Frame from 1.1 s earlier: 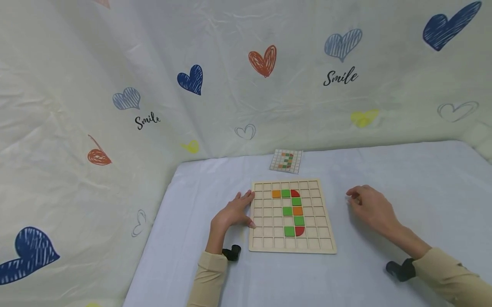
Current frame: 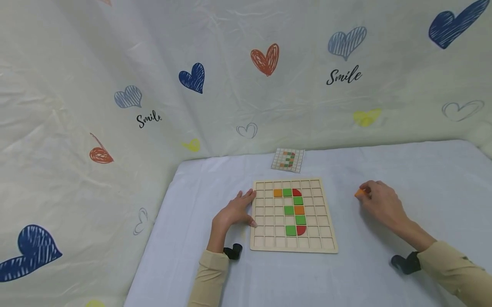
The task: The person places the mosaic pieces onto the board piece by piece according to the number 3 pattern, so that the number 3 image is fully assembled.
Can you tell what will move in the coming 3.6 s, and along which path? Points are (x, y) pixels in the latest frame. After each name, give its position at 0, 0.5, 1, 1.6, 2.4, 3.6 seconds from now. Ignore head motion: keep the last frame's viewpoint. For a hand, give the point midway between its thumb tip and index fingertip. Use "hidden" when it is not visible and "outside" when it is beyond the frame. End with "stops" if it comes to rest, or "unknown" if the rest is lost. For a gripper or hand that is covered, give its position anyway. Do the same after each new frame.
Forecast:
orange square mosaic tile: (359, 194) (356, 197) (339, 197) (321, 206) (299, 217) hidden
right hand: (369, 195) (365, 194) (350, 199) (330, 208) (307, 219) unknown

